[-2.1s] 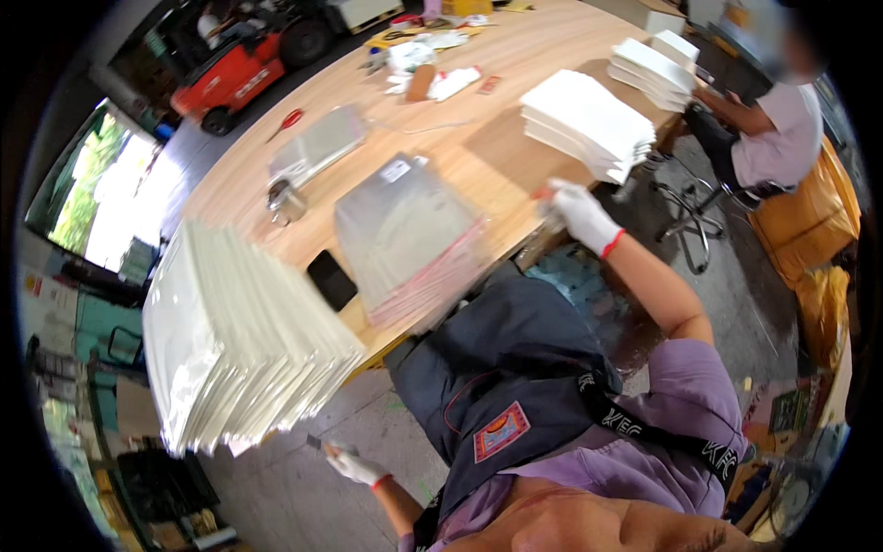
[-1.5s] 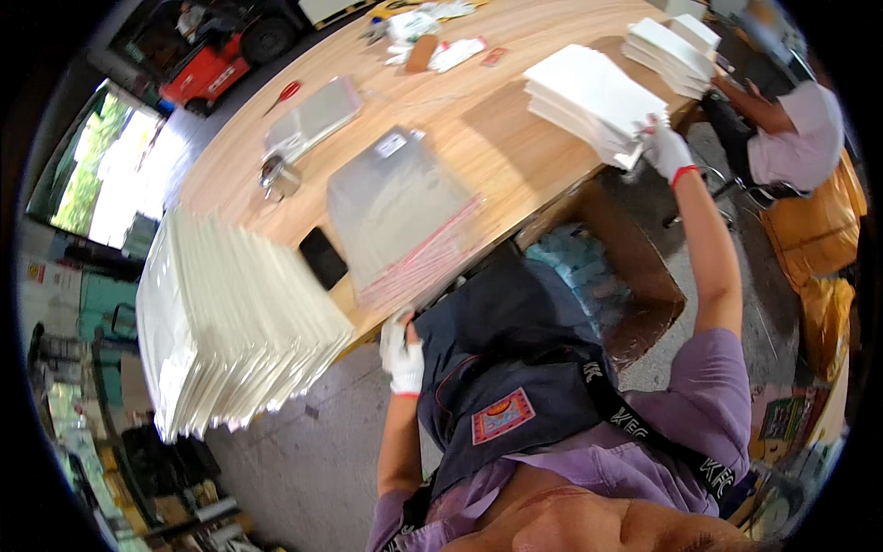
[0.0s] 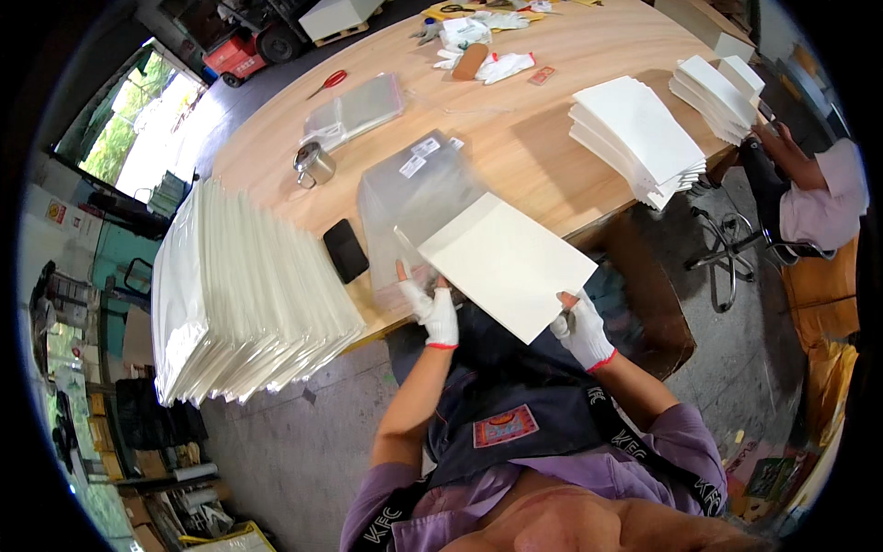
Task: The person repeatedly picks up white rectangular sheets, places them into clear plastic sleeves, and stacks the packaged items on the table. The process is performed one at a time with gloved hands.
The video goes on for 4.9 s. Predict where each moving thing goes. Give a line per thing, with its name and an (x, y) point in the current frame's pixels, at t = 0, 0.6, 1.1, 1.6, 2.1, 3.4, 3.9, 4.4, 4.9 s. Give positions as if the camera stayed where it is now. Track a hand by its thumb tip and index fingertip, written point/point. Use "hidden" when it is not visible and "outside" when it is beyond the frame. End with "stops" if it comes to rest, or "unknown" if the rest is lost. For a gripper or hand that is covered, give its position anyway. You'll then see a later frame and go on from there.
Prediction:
white rectangular sheet: (508, 265) (473, 246) (459, 243) (460, 249) (458, 250) (154, 290) (174, 295) stops
clear plastic sleeve: (425, 221) (473, 246) (462, 246) (462, 252) (458, 252) (154, 292) (174, 295) stops
left hand: (446, 279)/(408, 260) (490, 329)/(499, 327) (455, 334)/(464, 332) (449, 339)/(458, 342) (456, 332)/(460, 323) (138, 412)/(144, 388) (219, 411)/(207, 398) (408, 365)/(411, 355) (432, 265)/(427, 247)
right hand: (564, 293)/(557, 286) (526, 302)/(516, 293) (481, 332)/(482, 325) (582, 251)/(574, 256) (552, 286)/(542, 266) (258, 256)/(284, 282) (385, 265)/(395, 282) (669, 175)/(662, 180) (685, 140)/(677, 143)

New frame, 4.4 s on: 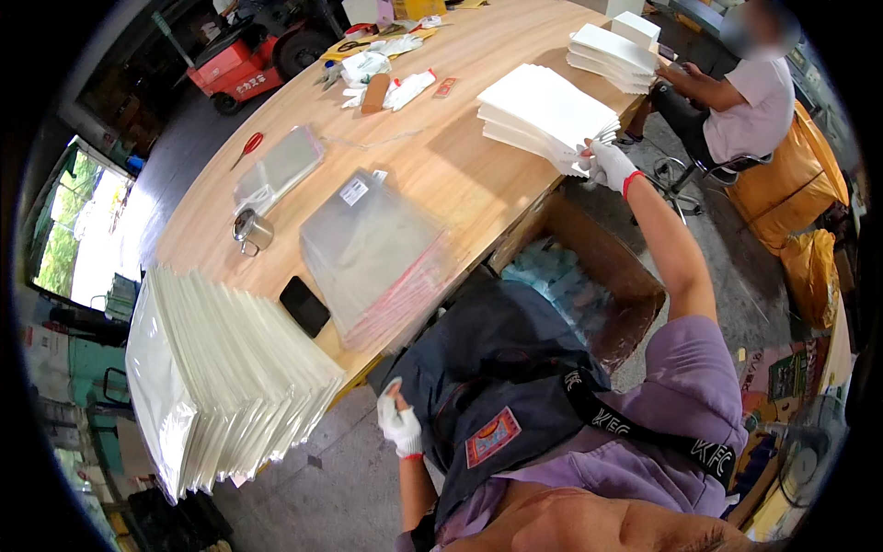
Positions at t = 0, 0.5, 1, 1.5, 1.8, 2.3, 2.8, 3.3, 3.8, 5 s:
white rectangular sheet: (552, 106) (546, 96) (467, 296) (457, 272) (463, 266) (466, 264) (469, 264) (445, 282) (420, 262) (421, 263)
clear plastic sleeve: (373, 255) (373, 255) (368, 237) (362, 247) (366, 247) (366, 248) (373, 248) (391, 268) (419, 264) (421, 266)
left hand: (398, 395)/(398, 385) (392, 294)/(382, 278) (371, 300)/(370, 285) (388, 306)/(390, 286) (361, 290)/(366, 299) (372, 280)/(369, 286) (403, 295)/(402, 303) (437, 315)/(436, 307) (451, 345)/(456, 337) (433, 355)/(438, 356)
right hand: (590, 142)/(585, 149) (597, 106)/(590, 110) (521, 256)/(510, 259) (511, 280)/(509, 275) (519, 273)/(516, 269) (530, 265)/(523, 265) (527, 269)/(521, 267) (502, 296)/(494, 293) (471, 328)/(460, 327) (598, 264)/(600, 257)

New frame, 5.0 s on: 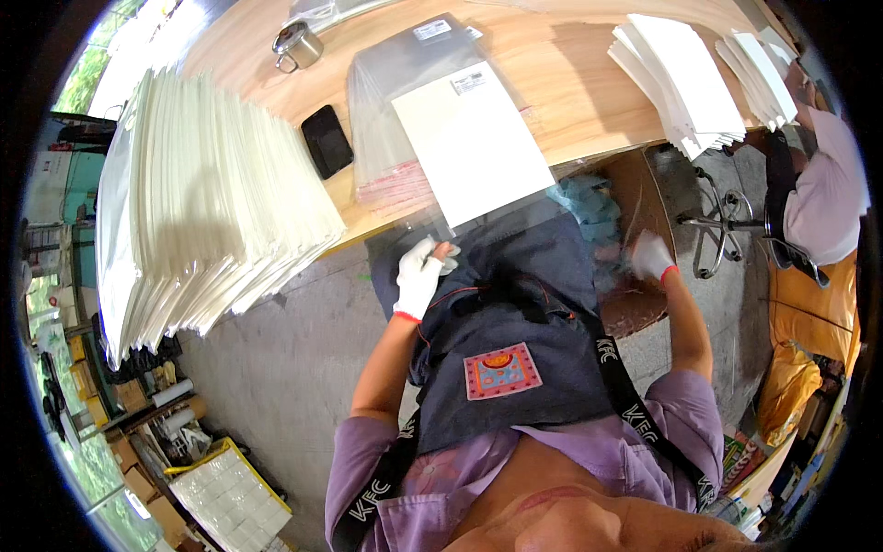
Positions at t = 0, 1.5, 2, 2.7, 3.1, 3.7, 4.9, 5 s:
white rectangular sheet: (473, 144) (404, 145) (111, 236) (114, 222) stops
clear plastic sleeve: (473, 148) (404, 145) (111, 236) (114, 222) stops
white rectangular sheet: (687, 72) (687, 72) (687, 72) (687, 72) (689, 73) (584, 110) (509, 167) (503, 163)
clear plastic sleeve: (386, 90) (386, 90) (386, 90) (386, 90) (386, 90) (419, 99) stops
left hand: (446, 247)/(450, 250) (402, 271)/(377, 272) (116, 347)/(107, 318) (398, 269)/(404, 258) (426, 185)/(420, 160) (408, 153)/(406, 141) (417, 172)/(388, 158) (426, 169)/(424, 153)
right hand: (640, 237)/(645, 231) (512, 188)/(506, 207) (142, 217)/(182, 237) (710, 140)/(697, 148) (714, 121)/(699, 123) (665, 143)/(660, 142) (573, 207)/(566, 200) (569, 195)/(563, 190)

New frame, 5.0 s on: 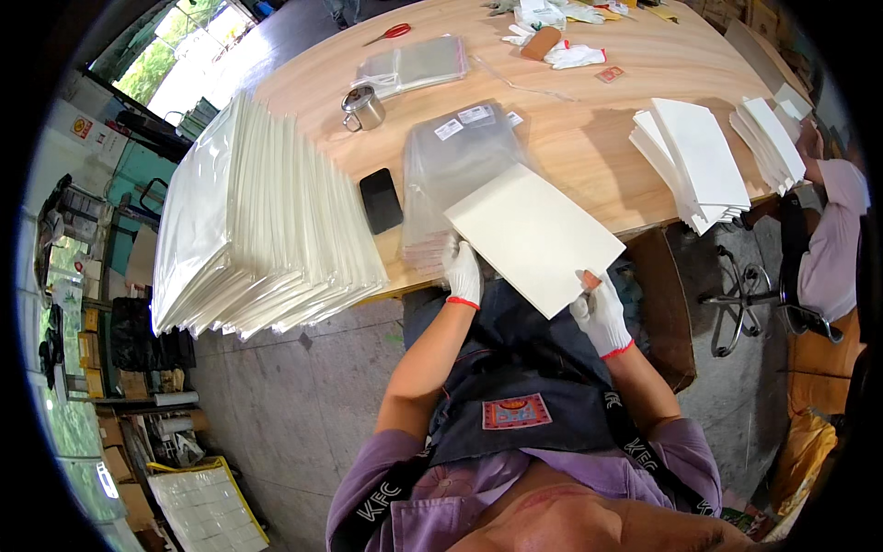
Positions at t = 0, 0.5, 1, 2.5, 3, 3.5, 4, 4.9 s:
white rectangular sheet: (534, 239) (511, 226) (499, 216) (489, 242) (427, 206) (193, 213) (195, 201) (195, 201)
clear plastic sleeve: (466, 179) (510, 227) (500, 219) (489, 243) (428, 205) (192, 213) (195, 201) (195, 201)
white rectangular sheet: (701, 152) (701, 152) (701, 152) (701, 152) (701, 152) (701, 152) (704, 154) (595, 200)
clear plastic sleeve: hidden (446, 167) (446, 167) (446, 167) (446, 167) (446, 167) (446, 167) (467, 174)
left hand: (466, 237)/(467, 223) (504, 314)/(512, 314) (479, 308)/(489, 310) (447, 304)/(450, 308) (389, 329)/(378, 327) (161, 312)/(153, 287) (386, 349)/(386, 335) (449, 220)/(451, 204)
right hand: (589, 270)/(585, 266) (550, 295)/(544, 281) (504, 308)/(505, 301) (570, 261)/(565, 274) (519, 258)/(518, 278) (258, 194)/(289, 225) (704, 208)/(697, 209) (666, 222)/(658, 221)

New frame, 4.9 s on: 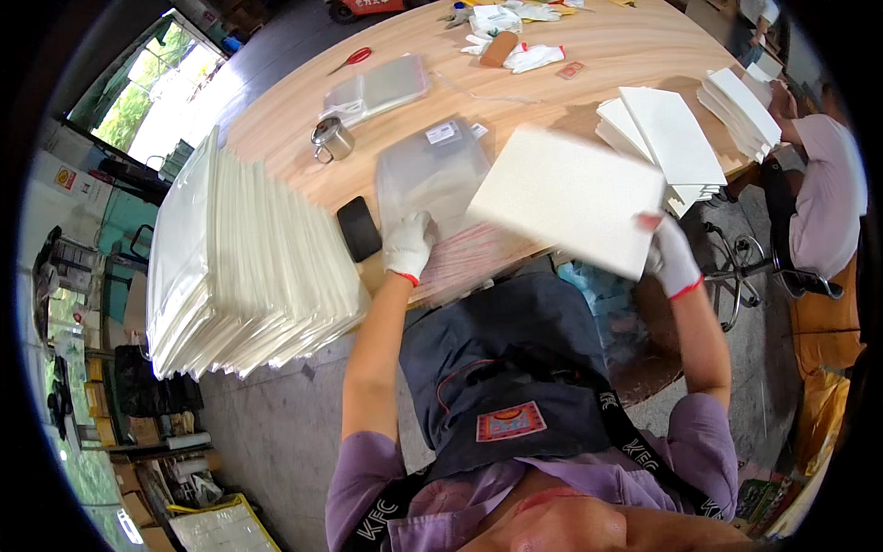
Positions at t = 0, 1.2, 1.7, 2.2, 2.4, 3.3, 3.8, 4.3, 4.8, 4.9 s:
white rectangular sheet: (568, 199) (506, 259) (471, 232) (471, 232) (467, 239) (470, 252) (410, 234) (165, 268) (195, 249) (189, 257)
clear plastic sleeve: (435, 193) (480, 234) (467, 235) (467, 237) (463, 244) (470, 252) (398, 244) (159, 275) (191, 252) (185, 260)
left hand: (427, 239)/(427, 222) (490, 319)/(498, 307) (469, 320)/(479, 322) (465, 324)/(474, 327) (459, 332)/(466, 337) (428, 320)/(443, 323) (395, 344)/(379, 343) (156, 342)/(154, 320) (159, 357)/(166, 311) (158, 368)/(162, 318)
right hand: (642, 210)/(634, 211) (549, 299)/(540, 294) (506, 315)/(499, 307) (499, 327)/(498, 320) (642, 248)/(645, 254) (549, 263)/(551, 276) (508, 244)/(497, 258) (232, 201)/(261, 217) (222, 115)/(222, 122) (221, 118)/(219, 126)

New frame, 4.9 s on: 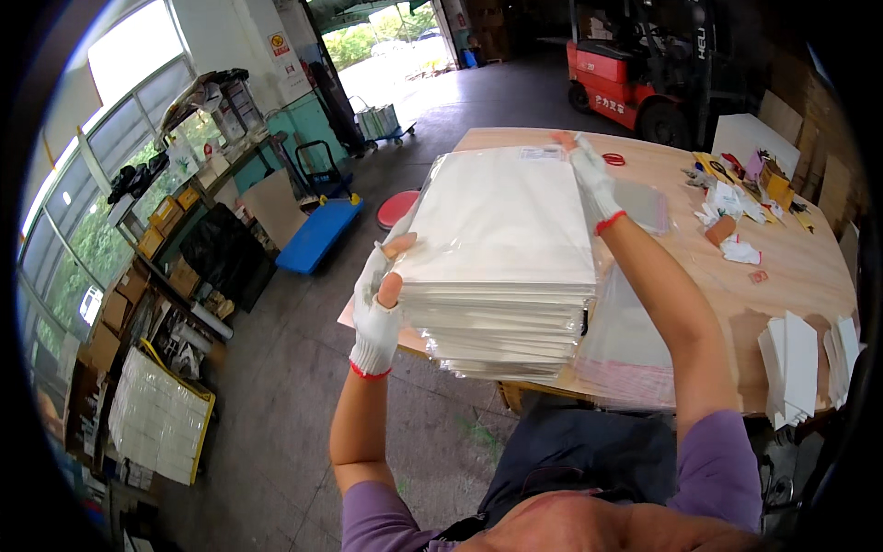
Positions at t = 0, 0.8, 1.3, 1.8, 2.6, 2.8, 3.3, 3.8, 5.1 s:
white rectangular sheet: (497, 218) (497, 199) stops
clear plastic sleeve: (497, 218) (497, 199) stops
white rectangular sheet: (800, 362) (800, 362) (790, 360) (802, 348) (669, 404) (667, 405) (668, 407) (670, 392) (662, 375)
clear plastic sleeve: (628, 338) (628, 338) (628, 338) (628, 338) (644, 314) (641, 322) (637, 326) (636, 314) (658, 376)
left hand: (392, 275)/(408, 236) (401, 392)/(399, 378) (559, 433)/(567, 426) (613, 375)/(624, 354) (612, 351)/(626, 342) (615, 373)/(637, 362) (612, 349)/(606, 334) (607, 350)/(617, 340) (618, 441)/(622, 445)
right hand: (564, 137)/(551, 139) (763, 385)/(761, 376) (807, 405)/(799, 410) (811, 380)/(808, 378) (700, 437)/(693, 436) (696, 440)/(689, 440) (698, 442)/(693, 439) (697, 428)/(693, 428) (664, 445)/(660, 430)

